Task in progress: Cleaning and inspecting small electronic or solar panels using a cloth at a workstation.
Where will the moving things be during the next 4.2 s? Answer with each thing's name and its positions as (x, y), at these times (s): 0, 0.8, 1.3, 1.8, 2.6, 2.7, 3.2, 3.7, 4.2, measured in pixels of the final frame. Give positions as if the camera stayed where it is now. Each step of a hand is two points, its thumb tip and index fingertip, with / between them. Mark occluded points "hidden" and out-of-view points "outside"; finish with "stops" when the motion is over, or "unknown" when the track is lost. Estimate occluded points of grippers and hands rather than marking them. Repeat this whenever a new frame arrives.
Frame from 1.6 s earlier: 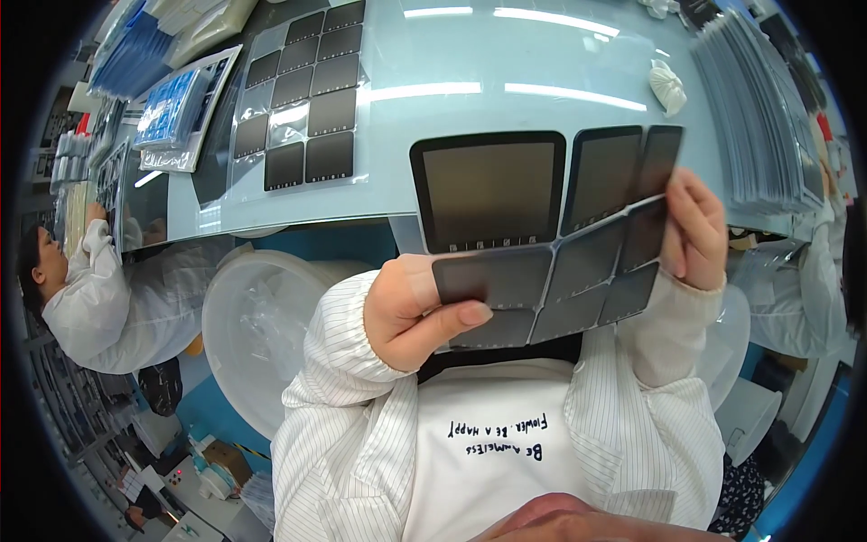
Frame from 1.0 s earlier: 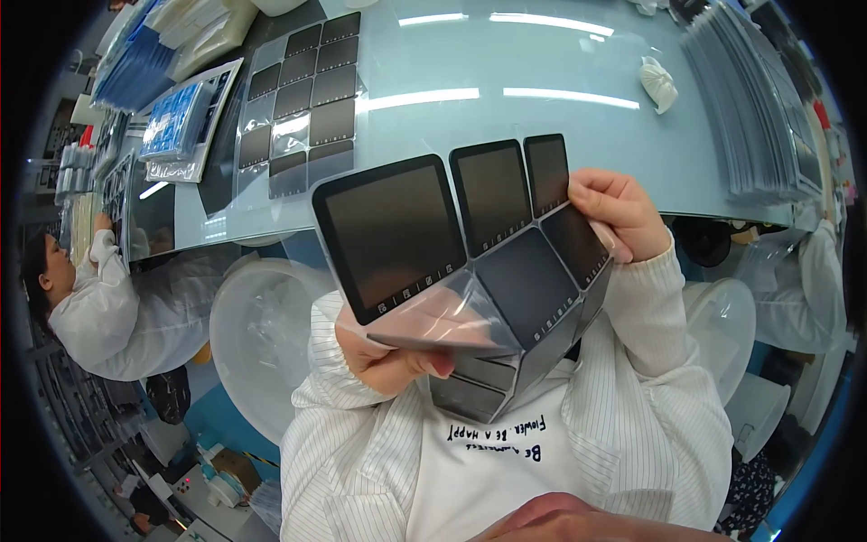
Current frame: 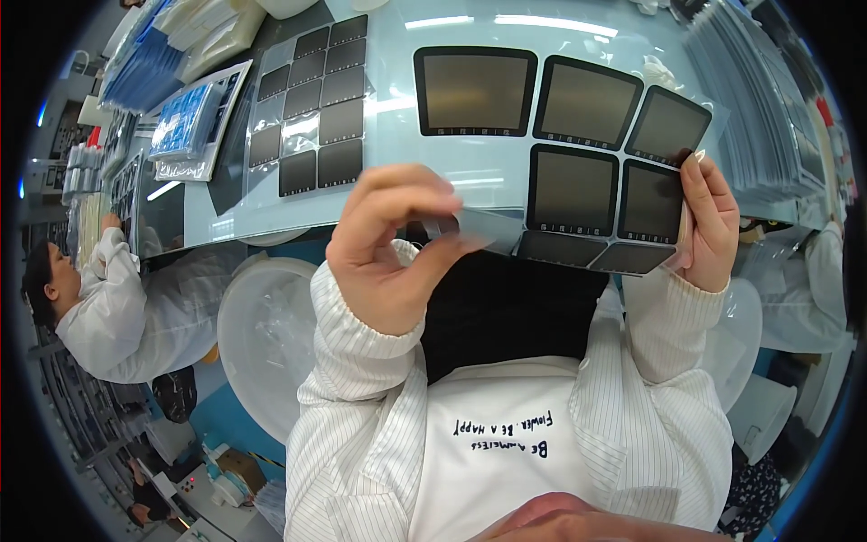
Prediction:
clear sheet with a grid of dark panels: (566, 245) (614, 190) (606, 172) (593, 176) (531, 160) (526, 155) (499, 134) (517, 64) (528, 41)
small dark panel with button icons: (471, 230) (275, 233) (403, 261) (394, 295) (328, 292) (324, 290) (304, 279) (308, 279) (315, 280)
left hand: (473, 240)/(441, 186) (240, 233)/(243, 214) (430, 256)/(454, 246) (439, 282)/(441, 284) (363, 276)/(380, 254) (358, 273)/(376, 251) (331, 257)/(349, 229) (335, 254)/(354, 227) (352, 252)/(366, 264)
right hand: (695, 164)/(678, 147) (761, 172)/(754, 140) (765, 111)/(750, 76) (771, 110)/(758, 66) (757, 86)/(727, 33) (757, 83)/(724, 30) (729, 32)/outside unknown

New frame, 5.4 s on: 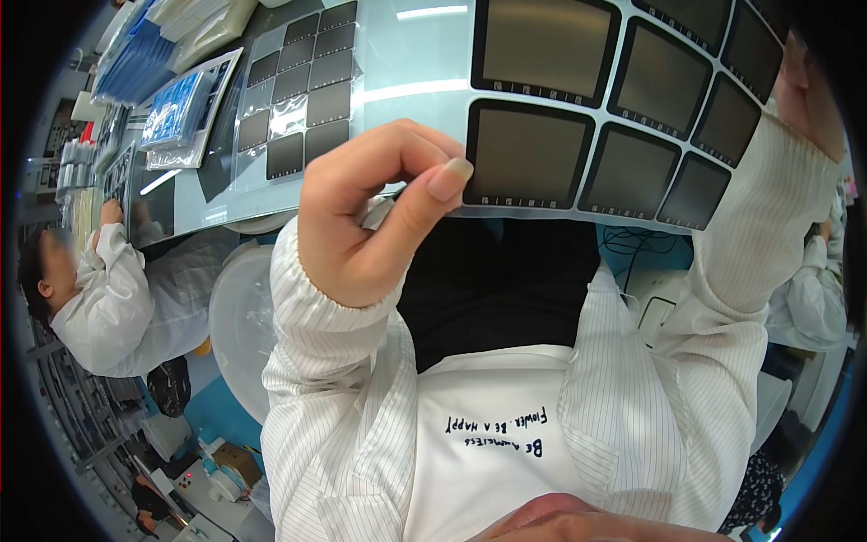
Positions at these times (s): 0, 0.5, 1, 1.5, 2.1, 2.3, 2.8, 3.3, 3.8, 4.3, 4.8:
clear sheet with a grid of dark panels: (677, 14) (651, 14) (569, 10) (541, 85) (550, 95) (552, 95) (530, 97) (493, 105) (504, 133) (524, 148) (527, 151)
small dark panel with button icons: hidden (335, 206) (289, 224) hidden hidden hidden hidden hidden (316, 285) (332, 291) (336, 288)
left hand: (457, 179)/(443, 197) (406, 160)/(408, 180) (339, 180)/(347, 202) (387, 229)/(388, 265) (398, 251)/(397, 288) (401, 260)/(398, 295) (360, 249)/(360, 290) (331, 264)/(327, 300) (350, 299)/(343, 321) (370, 310)/(361, 327) (372, 304)/(362, 326)

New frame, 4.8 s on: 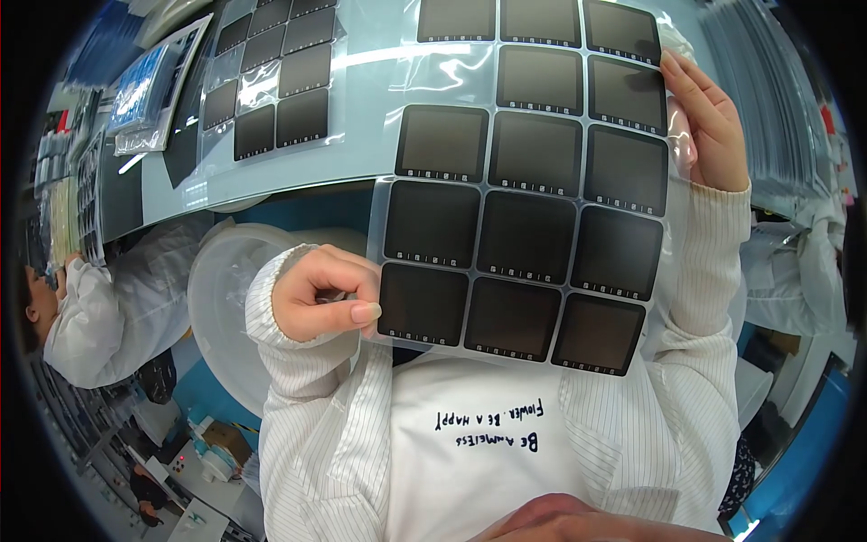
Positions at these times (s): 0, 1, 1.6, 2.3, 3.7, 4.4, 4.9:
clear sheet with a grid of dark panels: (536, 153) (540, 146) (532, 165) (496, 110) (455, 58) stops
partly filled clear sheet of dark panels: (266, 62) (266, 62) (266, 62) (266, 62) (266, 62) (266, 80) (263, 118)
small dark panel with button icons: (333, 295) (334, 284) (350, 306) hidden hidden hidden hidden
small dark panel with button icons: (221, 103) (221, 103) (221, 103) (221, 103) (221, 103) (215, 131) (200, 121)
left hand: (370, 313)/(360, 330) (369, 298)/(358, 316) (382, 331)/(375, 341) (388, 279)/(386, 295) (196, 188)/(174, 187) (225, 148)/(240, 131) (225, 163)/(225, 140)
right hand: (678, 67)/(650, 48) (675, 72)/(651, 54) (667, 66)/(637, 42) (634, 11)/outside (745, 82)/(713, 53) (608, 24)/(553, 7) (207, 136)/(194, 88)

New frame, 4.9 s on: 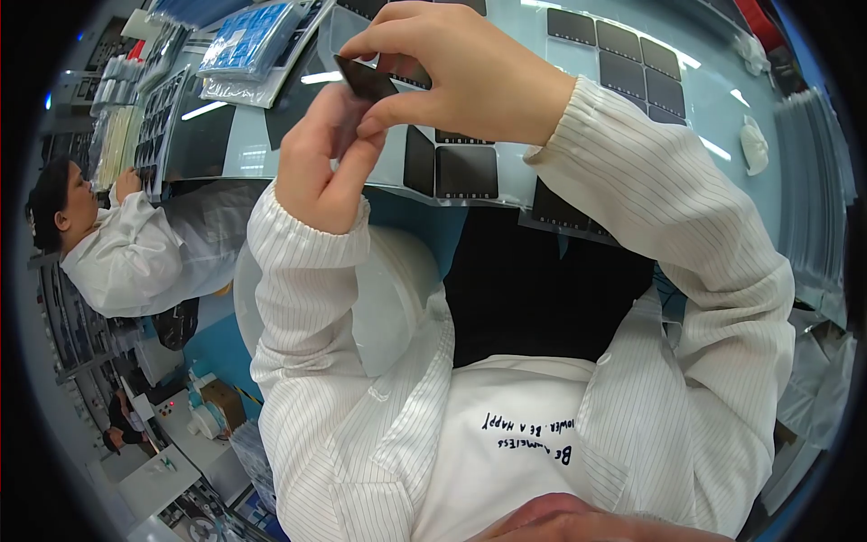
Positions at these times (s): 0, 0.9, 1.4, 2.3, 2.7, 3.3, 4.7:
partly filled clear sheet of dark panels: (423, 102) (410, 90) (405, 69) (377, 42) (386, 41) stops
small dark panel with button icons: (366, 80) (370, 65) (460, 52) (567, 56) (570, 56) (567, 55) (576, 66)
crumpled white cloth: (753, 145) (753, 145) (753, 145) (753, 145) (753, 145) (753, 145) (589, 113)
left hand: (370, 131)/(375, 109) (341, 129)/(329, 49) (322, 141)/(326, 89) (311, 92)/(271, 66) (368, 111)/(358, 91) (519, 149)/(533, 112) (502, 160)/(525, 114)
right hand: (362, 97)/(354, 46) (371, 99)/(359, 45) (397, 12)/outside (561, 73)/(568, 49) (561, 72)/(573, 52) (567, 73)/(570, 51) (607, 120)/(603, 93)

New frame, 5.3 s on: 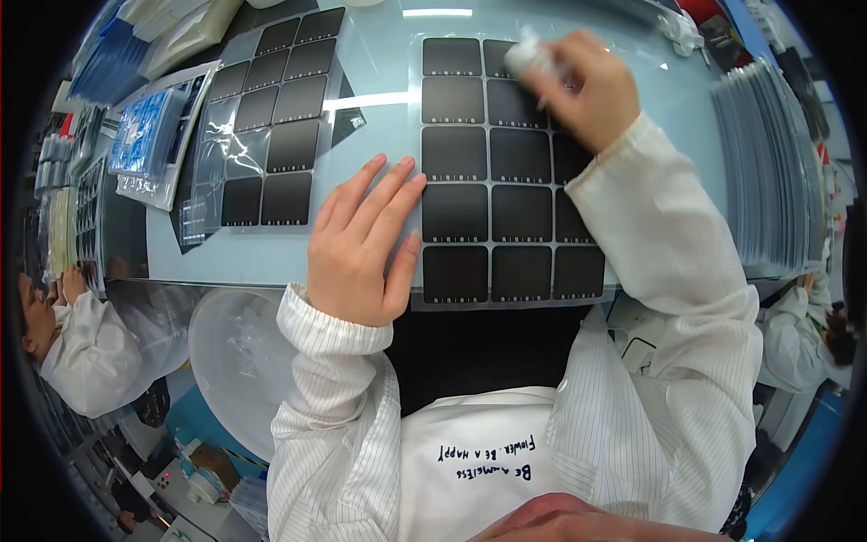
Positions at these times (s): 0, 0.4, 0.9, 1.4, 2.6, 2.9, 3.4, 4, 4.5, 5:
crumpled white cloth: (532, 58) (463, 147) (545, 51) (468, 157) (504, 97) (533, 66) (422, 135) (428, 116) (431, 82) (436, 33)
right hand: (532, 75)/(540, 51) (497, 143)/(503, 114) (534, 77)/(551, 61) (499, 158)/(505, 131) (510, 127)/(524, 106) (524, 104)/(539, 84) (454, 137)/(456, 108) (462, 118)/(469, 88) (454, 110)/(456, 81) (441, 51)/(455, 30)

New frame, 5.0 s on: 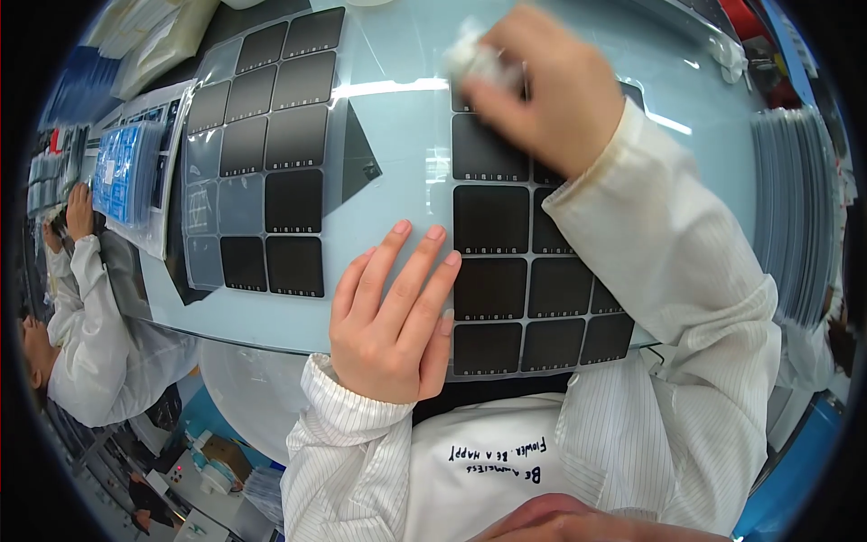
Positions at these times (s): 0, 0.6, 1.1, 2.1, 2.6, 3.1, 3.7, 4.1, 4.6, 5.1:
crumpled white cloth: (480, 61) (507, 146) (531, 175) (516, 311) (630, 169) (595, 123) (602, 96) (605, 79) (529, 221) (450, 220)
left hand: (432, 314)/(450, 256) (431, 311)/(449, 254) (425, 304)/(439, 251) (426, 284)/(442, 241) (429, 285)/(449, 239) (430, 285)/(448, 237) (432, 282)/(455, 233) (435, 284)/(454, 230) (433, 275)/(432, 212) (431, 273)/(398, 209)
right hand: (477, 74)/(493, 46) (527, 173)/(536, 142) (555, 187)/(568, 160) (530, 319)/(537, 297) (628, 192)/(643, 166) (590, 138)/(611, 113) (600, 59)/(621, 55) (615, 62)/(637, 65) (523, 239)/(548, 207) (442, 236)/(459, 193)

